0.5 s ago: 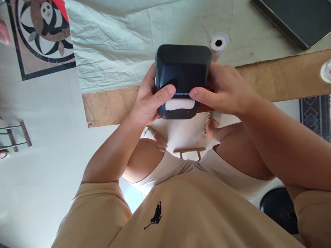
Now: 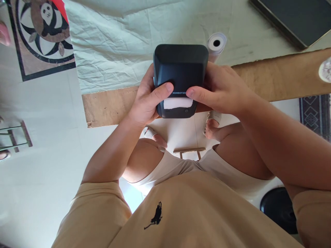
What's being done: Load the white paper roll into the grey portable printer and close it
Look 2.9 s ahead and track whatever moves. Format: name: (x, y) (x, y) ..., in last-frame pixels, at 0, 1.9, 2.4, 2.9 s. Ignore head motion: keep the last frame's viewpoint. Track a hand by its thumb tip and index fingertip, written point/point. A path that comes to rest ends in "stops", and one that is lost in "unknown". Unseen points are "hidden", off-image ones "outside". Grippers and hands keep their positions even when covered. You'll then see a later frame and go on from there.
grey portable printer: (180, 80) (186, 87) (180, 83) (187, 92)
left hand: (170, 78)/(172, 68) (185, 94)/(189, 58) unknown
right hand: (181, 90)/(194, 86) (192, 82)/(193, 72) (188, 82)/(191, 72) (194, 85)/(189, 76)

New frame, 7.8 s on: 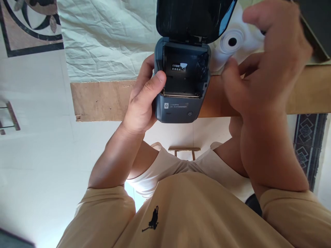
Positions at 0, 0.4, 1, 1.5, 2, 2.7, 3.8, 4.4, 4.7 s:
grey portable printer: (182, 77) (183, 78) (184, 78) (183, 78) (182, 77) (183, 79) (181, 88) (180, 82) (184, 81)
white paper roll with narrow core: (228, 46) (226, 62) (227, 67) (224, 73) (228, 83) (225, 77) hidden (187, 80) (183, 88)
left hand: (151, 66)/(168, 61) (153, 67)/(168, 63) (155, 72)/(171, 62) (162, 71)/(170, 64) (153, 73)/(172, 62) (158, 72)/(171, 64) (171, 74)/(181, 60) (170, 79)/(180, 62) (178, 94)/(174, 44)
right hand: (231, 73)/(232, 28) (216, 74)/(214, 51) (210, 82)/(212, 58) (213, 84)/(218, 60) (213, 95)/(220, 77) (218, 95)/(213, 70) unknown

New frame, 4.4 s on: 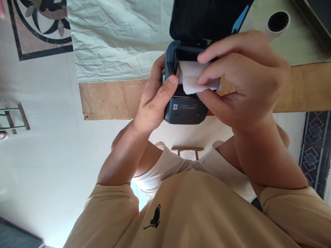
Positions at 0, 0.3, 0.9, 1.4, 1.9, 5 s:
grey portable printer: (187, 79) (191, 77) (196, 76) (192, 81) (191, 77) (190, 79)
white paper roll with narrow core: (195, 76) (190, 84) (193, 98) hidden hidden hidden
left hand: (179, 75)/(187, 59) (186, 90)/(182, 41) (189, 102)/(183, 44) (190, 91)/(187, 67) (188, 87)/(184, 67) (189, 88)/(183, 67)
right hand: (206, 82)/(200, 87) (196, 103)/(194, 106) (231, 67)/(204, 53) (195, 91)/(197, 50) (164, 179)/(161, 167) unknown

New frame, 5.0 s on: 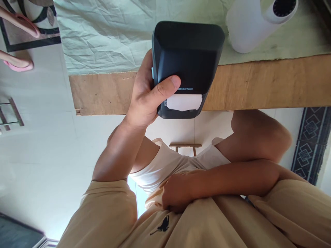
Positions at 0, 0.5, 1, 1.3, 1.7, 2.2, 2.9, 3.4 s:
grey portable printer: (186, 69) (186, 69) (187, 69) (186, 69) (186, 70) (184, 64) stops
left hand: (184, 79)/(178, 56) (176, 35)/(181, 15) (184, 80)/(179, 53) (177, 78)/(177, 52) (181, 77)/(178, 58) (167, 72)/(176, 53) (133, 41)/(175, 48) (132, 30)/(174, 53)

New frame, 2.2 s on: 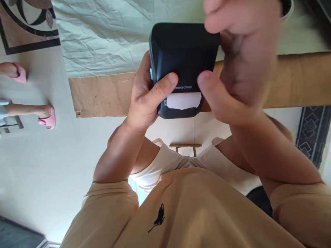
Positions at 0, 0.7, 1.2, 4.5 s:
left hand: (167, 77)/(175, 59) (133, 48)/(174, 53) (133, 38)/(174, 59) (160, 61)/(179, 68)

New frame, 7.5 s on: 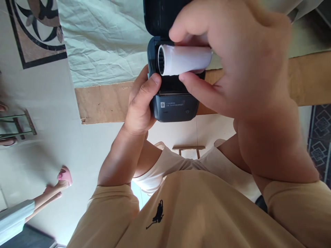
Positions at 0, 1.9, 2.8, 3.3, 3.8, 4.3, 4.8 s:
grey portable printer: (175, 80) (180, 79) (177, 79) (179, 74) (176, 75) (178, 75) (180, 71)
white paper roll with wide black core: (185, 60) hidden hidden hidden hidden hidden (176, 95)
left hand: (159, 72)/(172, 70) (156, 98)/(164, 51) (160, 72)/(173, 69) (142, 63)/(175, 49) unknown

